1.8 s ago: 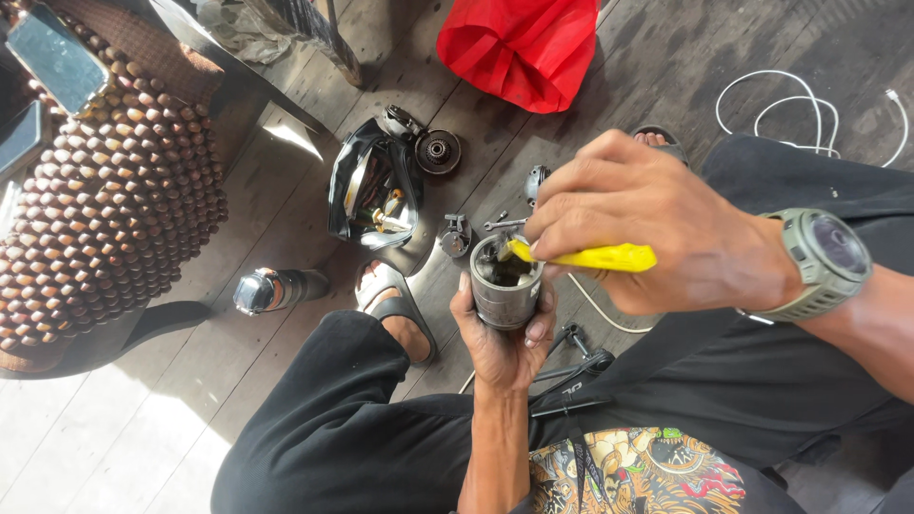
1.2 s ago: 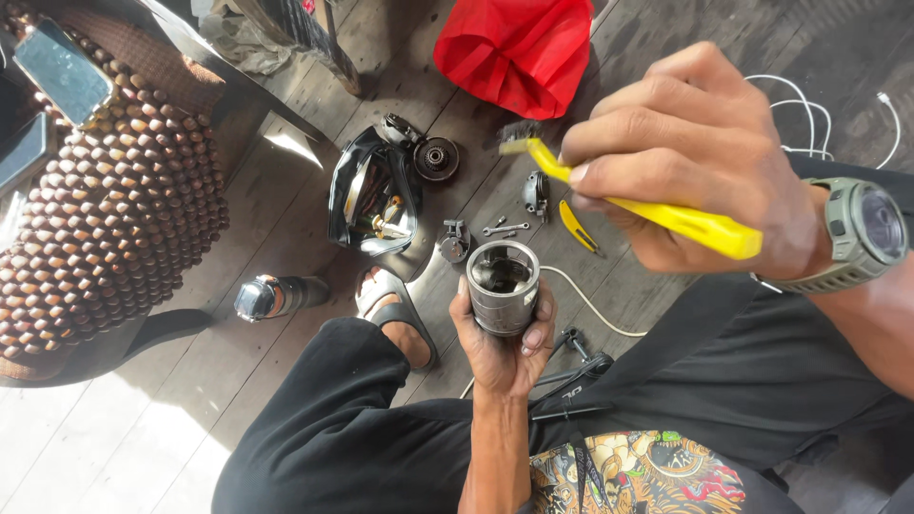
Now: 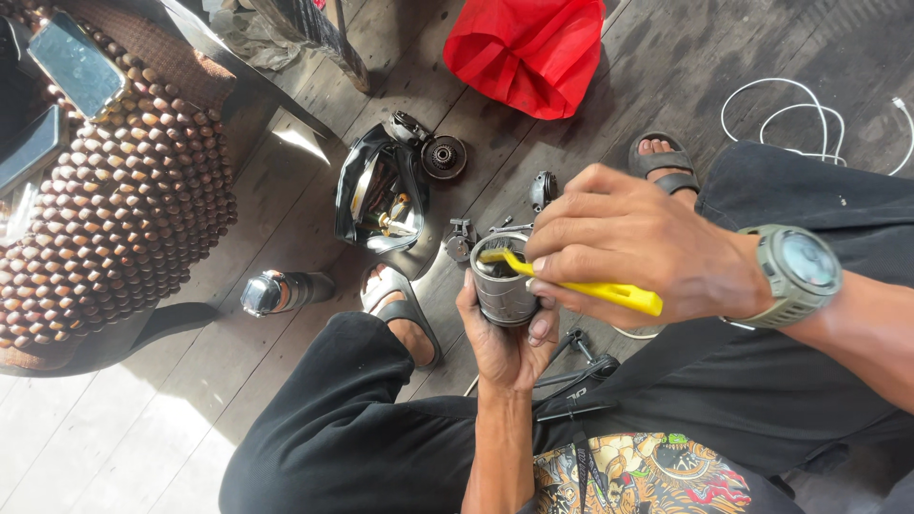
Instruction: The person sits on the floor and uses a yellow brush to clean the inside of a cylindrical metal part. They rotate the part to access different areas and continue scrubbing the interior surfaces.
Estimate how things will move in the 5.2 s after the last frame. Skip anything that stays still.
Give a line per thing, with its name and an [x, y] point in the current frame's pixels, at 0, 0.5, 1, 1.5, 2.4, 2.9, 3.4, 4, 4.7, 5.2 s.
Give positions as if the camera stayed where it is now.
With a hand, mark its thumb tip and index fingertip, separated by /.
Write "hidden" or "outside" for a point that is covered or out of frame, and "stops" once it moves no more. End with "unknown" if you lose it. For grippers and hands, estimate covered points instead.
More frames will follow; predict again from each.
cylindrical metal piston: [506, 280] [499, 283] [505, 282] [500, 284] [513, 284] [517, 287] [525, 289] stops
yellow wire brush: [574, 281] [564, 303] [592, 277] [621, 255] [565, 262] [569, 250] [557, 241] [549, 246] [563, 227] [553, 241]
left hand: [470, 271]/[528, 262] [459, 279]/[519, 266] [464, 278]/[533, 267] [447, 280]/[526, 266] [468, 272]/[538, 266] [470, 273]/[544, 268] [478, 273]/[551, 275] stops
right hand: [537, 292]/[546, 279] [530, 311]/[546, 299] [549, 274]/[576, 268] [584, 263]/[584, 249] [550, 268]/[540, 264] [554, 262]/[543, 259] [540, 263]/[539, 252] [541, 264]/[533, 261] [544, 248]/[540, 234] [535, 269]/[529, 256]

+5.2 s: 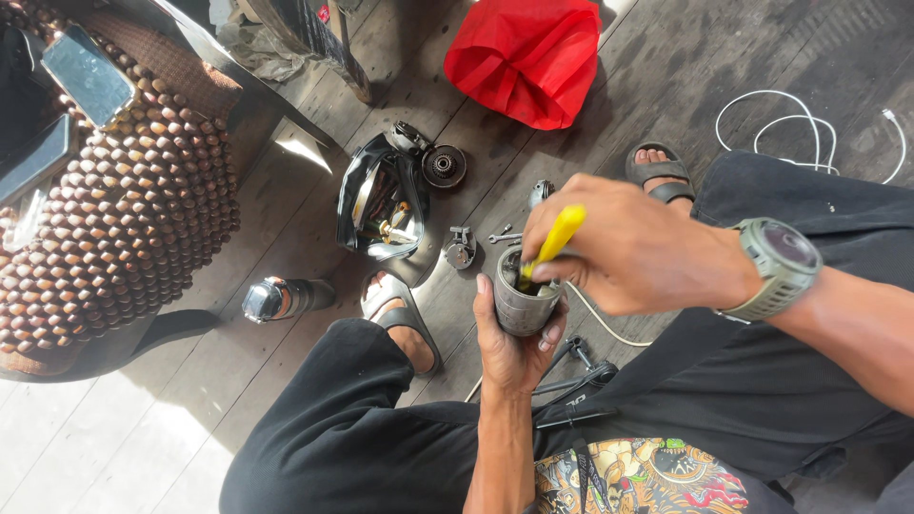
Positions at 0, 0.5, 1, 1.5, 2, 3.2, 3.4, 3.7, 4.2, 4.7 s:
yellow wire brush: [551, 246] [569, 231] [551, 254] [562, 250] [555, 266] [561, 236] [561, 241] [564, 234] [554, 248] [626, 177]
left hand: [479, 277]/[550, 275] [483, 277]/[557, 273] [488, 279]/[531, 269] [495, 285]/[532, 275] [496, 279]/[530, 271] [486, 280]/[535, 260] [483, 282]/[533, 262] [483, 282]/[532, 261] [484, 282]/[535, 262] [475, 281]/[545, 270]
right hand: [534, 273]/[528, 260] [550, 258]/[547, 236] [538, 279]/[537, 268] [553, 273]/[543, 263] [545, 279]/[539, 276] [548, 268]/[537, 243] [547, 271]/[537, 246] [548, 265]/[542, 243] [542, 279]/[533, 262] [577, 187]/[572, 186]

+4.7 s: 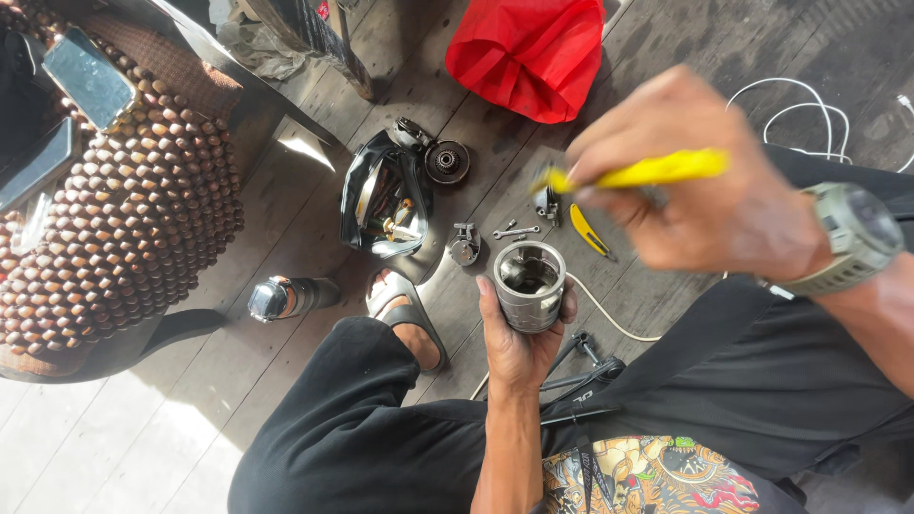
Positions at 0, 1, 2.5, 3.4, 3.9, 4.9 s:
yellow wire brush: [630, 174] [594, 232] [556, 300] [572, 264] [559, 292] [562, 293]
left hand: [479, 279]/[549, 268] [482, 280]/[543, 258] [485, 276]/[516, 267] [481, 279]/[525, 254] [482, 279]/[517, 260] [485, 277]/[516, 264]
right hand: [580, 185]/[575, 184] [562, 256]/[560, 240] [550, 274]/[537, 283] [546, 266]/[548, 256] [559, 266]/[538, 271] [560, 270]/[537, 273]

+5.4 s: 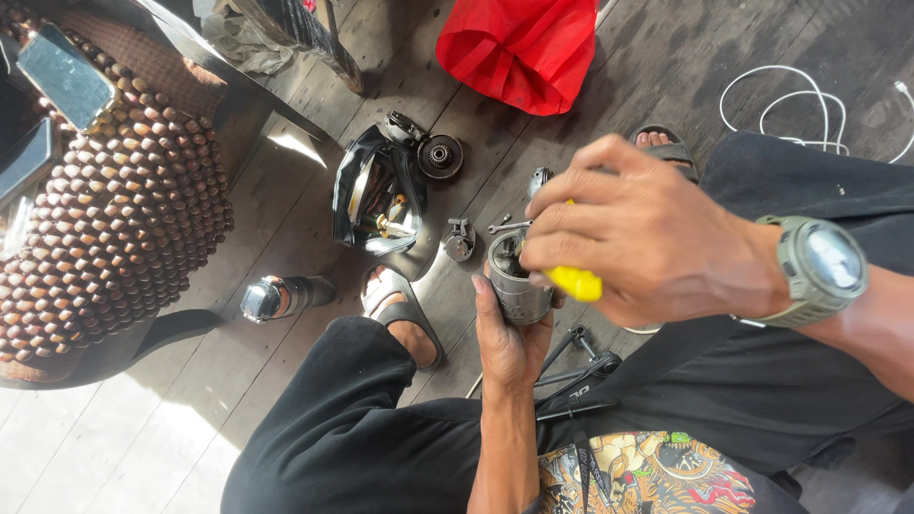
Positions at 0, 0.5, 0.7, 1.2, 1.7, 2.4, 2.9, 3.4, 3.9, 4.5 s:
cylindrical metal piston: [518, 280] [516, 279] [514, 278] [520, 279] [517, 282] [516, 269] [515, 274] [517, 277] [502, 273] [493, 277]
yellow wire brush: [564, 277] [562, 280] [554, 291] [602, 227] [572, 252] [604, 199] [594, 215] [580, 251] [565, 303] [579, 327]
left hand: [476, 279]/[516, 254] [473, 277]/[511, 254] [475, 274]/[509, 247] [473, 278]/[513, 256] [471, 278]/[521, 254] [535, 280]/[491, 246] [472, 276]/[497, 246] [468, 278]/[510, 257] [454, 279]/[493, 256] [445, 286]/[481, 260]
right hand: [563, 257]/[532, 260] [561, 246]/[532, 262] [553, 254]/[535, 269] [556, 222]/[565, 210] [544, 265]/[546, 255] [566, 207]/[558, 196] [561, 231]/[564, 221] [551, 268]/[547, 249] [529, 305]/[559, 291] [541, 327]/[576, 311]

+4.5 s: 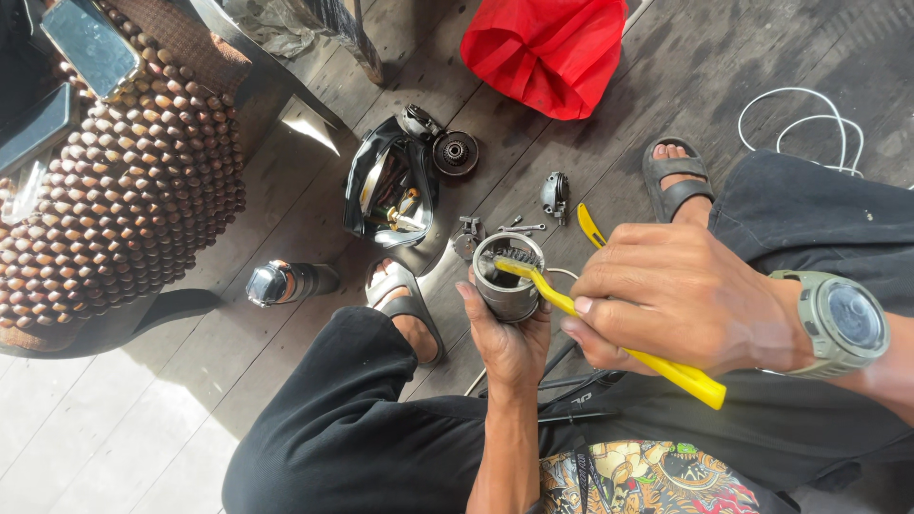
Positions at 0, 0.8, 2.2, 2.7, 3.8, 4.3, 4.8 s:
yellow wire brush: [607, 333] [590, 320] [664, 235] [625, 286] [590, 264] [646, 245] [630, 269]
left hand: [460, 283]/[497, 260] [464, 286]/[504, 258] [443, 281]/[499, 259] [457, 284]/[505, 266] [453, 288]/[496, 273] [453, 273]/[516, 256] [464, 277]/[508, 264]
right hand: [569, 330]/[605, 316] [562, 305]/[600, 310] [614, 225]/[651, 226] [585, 289]/[607, 281] [555, 262]/[588, 266] [615, 224]/[644, 235] [595, 268]/[627, 256]

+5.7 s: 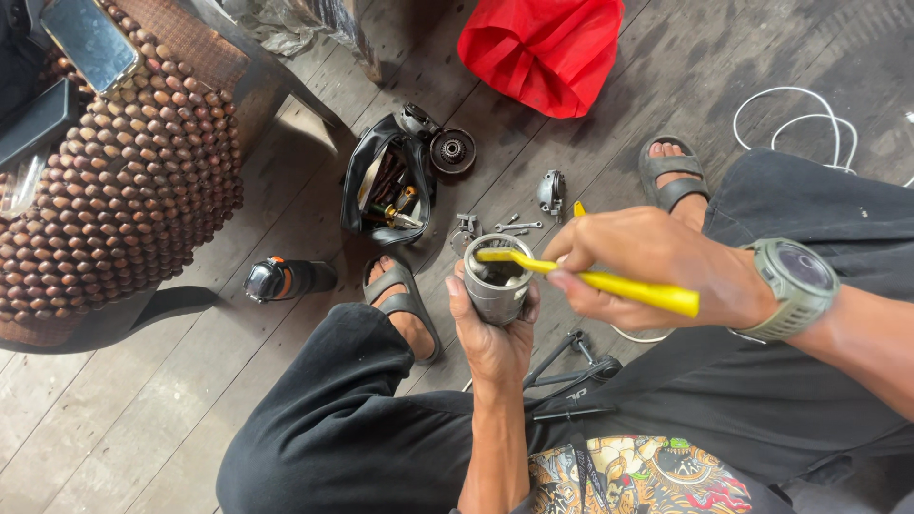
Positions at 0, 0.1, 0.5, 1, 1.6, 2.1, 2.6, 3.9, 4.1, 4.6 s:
cylindrical metal piston: [498, 278] [501, 277] [507, 273] [505, 276] [512, 276] [503, 278] [499, 274] [510, 275] [517, 275] [517, 275]
yellow wire brush: [587, 278] [583, 290] [583, 300] [652, 240] [595, 286] [605, 289] [580, 272] [582, 248] [590, 231] [601, 221]
left hand: [449, 280]/[490, 270] [451, 276]/[494, 267] [455, 270]/[498, 263] [455, 269]/[511, 257] [462, 273]/[511, 262] [456, 275]/[504, 261] [451, 275]/[496, 258] [463, 270]/[521, 250] [468, 265]/[538, 252] [473, 261]/[542, 247]
right hand: [561, 282]/[579, 275] [555, 287]/[588, 283] [563, 293]/[592, 300] [608, 235]/[640, 233] [567, 285]/[609, 287] [573, 295]/[591, 281] [551, 276]/[578, 270] [552, 259]/[546, 253] [555, 244]/[554, 227] [562, 244]/[560, 229]

